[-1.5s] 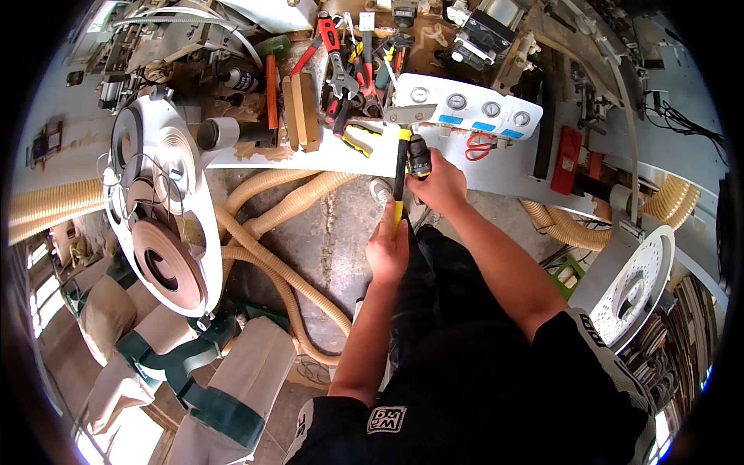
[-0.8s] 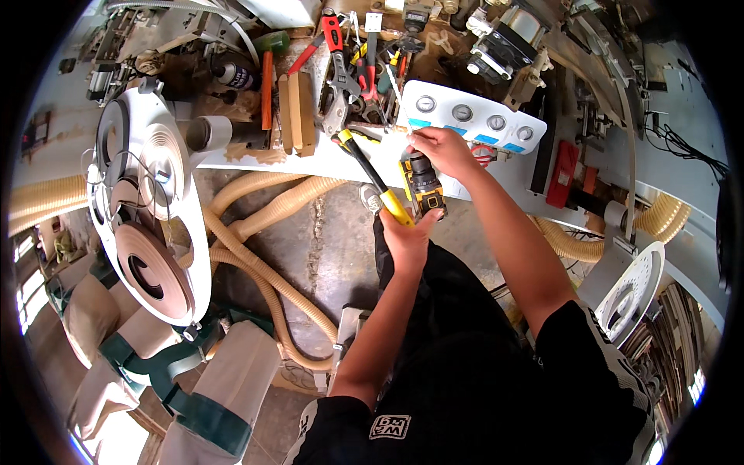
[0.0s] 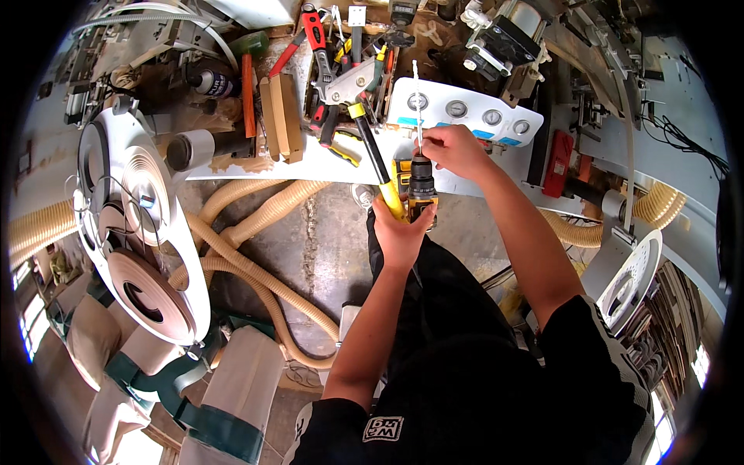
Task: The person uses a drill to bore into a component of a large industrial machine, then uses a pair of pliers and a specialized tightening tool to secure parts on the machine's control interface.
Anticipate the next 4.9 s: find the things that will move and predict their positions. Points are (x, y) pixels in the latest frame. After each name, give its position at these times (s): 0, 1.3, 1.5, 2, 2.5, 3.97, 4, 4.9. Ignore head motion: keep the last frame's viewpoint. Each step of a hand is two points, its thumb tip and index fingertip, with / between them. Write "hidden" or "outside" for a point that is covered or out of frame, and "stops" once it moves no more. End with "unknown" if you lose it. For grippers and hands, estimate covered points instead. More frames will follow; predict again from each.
hammer with yellow and black handle: (371, 145) (373, 167) (379, 188) (366, 209) (406, 193) (394, 195) (397, 197) (388, 190)
yellow and black cordless drill: (420, 188) (412, 196) (405, 199) (415, 181) (431, 165) (426, 165) stops
left hand: (434, 207)/(398, 199) (393, 229)/(375, 215) (378, 256)/(361, 229) (369, 275)/(352, 247) (389, 258)/(379, 230) (385, 256)/(376, 232) (385, 258)/(377, 234) (382, 248)/(374, 226)
right hand: (424, 145)/(420, 148) (416, 178)/(408, 166) (406, 194)/(411, 167) (403, 192)/(422, 167) (417, 183)/(441, 160) (423, 183)/(433, 157) (424, 183)/(433, 157) (418, 183)/(427, 156)

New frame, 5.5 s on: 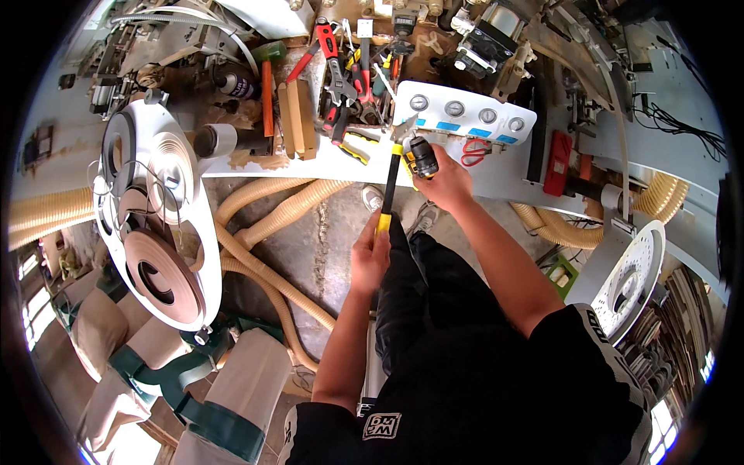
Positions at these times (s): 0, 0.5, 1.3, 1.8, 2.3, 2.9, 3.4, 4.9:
hammer with yellow and black handle: (392, 178) (396, 191) (399, 184) (424, 153) (422, 160) (373, 186) (376, 187) (351, 213)
yellow and black cordless drill: (422, 158) (425, 159) (431, 160) (451, 160) (443, 159) (413, 174) (395, 177) (402, 180)
left hand: (386, 236)/(381, 216) (386, 240)/(384, 221) (386, 233)/(384, 213) (409, 206)/(408, 188) (414, 208)/(413, 190) (366, 251)/(358, 221) (371, 257)/(361, 224) (356, 265)/(342, 246)
right hand: (418, 178)/(430, 151) (418, 175)/(432, 148) (423, 175)/(438, 146) (445, 167)/(456, 139) (438, 171)/(452, 142) (400, 172)/(408, 165) (370, 175)/(385, 162) (360, 191)/(372, 179)

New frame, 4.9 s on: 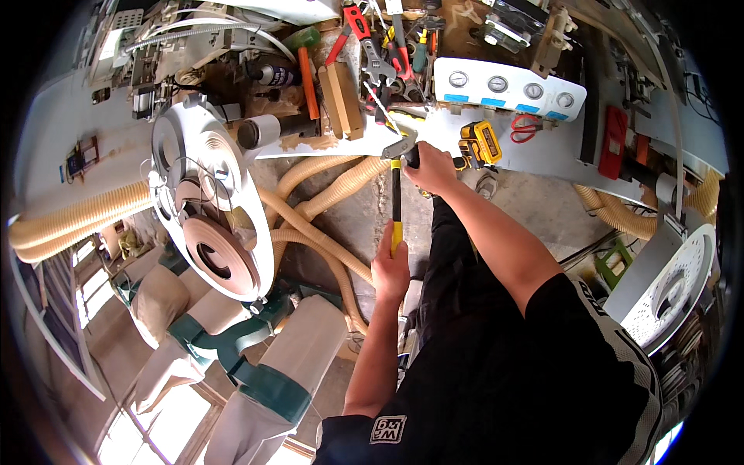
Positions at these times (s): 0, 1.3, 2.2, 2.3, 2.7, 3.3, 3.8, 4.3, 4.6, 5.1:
hammer with yellow and black handle: (396, 192) (388, 155) (393, 149) (394, 145) (316, 113) (412, 180) (412, 139) (368, 160) (414, 191) (390, 195)
yellow and black cordless drill: (450, 157) (446, 160) (449, 161) (448, 160) (447, 190) (457, 194) (472, 177) (458, 220) (455, 217) (463, 225)
left hand: (401, 243)/(388, 224) (392, 205)/(380, 183) (396, 203)/(384, 180) (398, 199)/(387, 177) (328, 156)/(315, 141) (407, 244)/(398, 220) (409, 190)/(399, 168) (373, 230)/(362, 205) (408, 257)/(395, 231) (390, 259)/(379, 234)
right hand: (408, 168)/(420, 155) (398, 159)/(412, 157) (406, 148)/(417, 147) (409, 144)/(420, 144) (403, 183)/(413, 181) (431, 175)/(435, 172) (442, 159)/(450, 160) (445, 197)/(436, 189) (439, 197)/(433, 193) (454, 195)/(443, 194)

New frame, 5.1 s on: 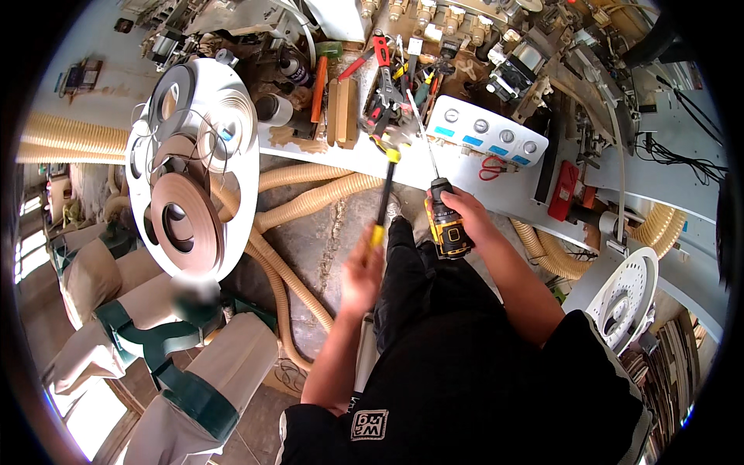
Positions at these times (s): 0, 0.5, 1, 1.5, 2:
hammer with yellow and black handle: (386, 189) (418, 183) (396, 190) (407, 165) (416, 193)
yellow and black cordless drill: (446, 222) (453, 221) (454, 232) (453, 244) (469, 239)
left hand: (377, 247)/(367, 225) (405, 235)/(395, 214) (389, 248)/(380, 226) (405, 220)/(397, 203) (406, 256)/(395, 229)
right hand: (444, 194)/(431, 196) (448, 191)/(441, 194) (450, 202)/(447, 203) (443, 216)/(436, 220) (471, 206)/(460, 211)

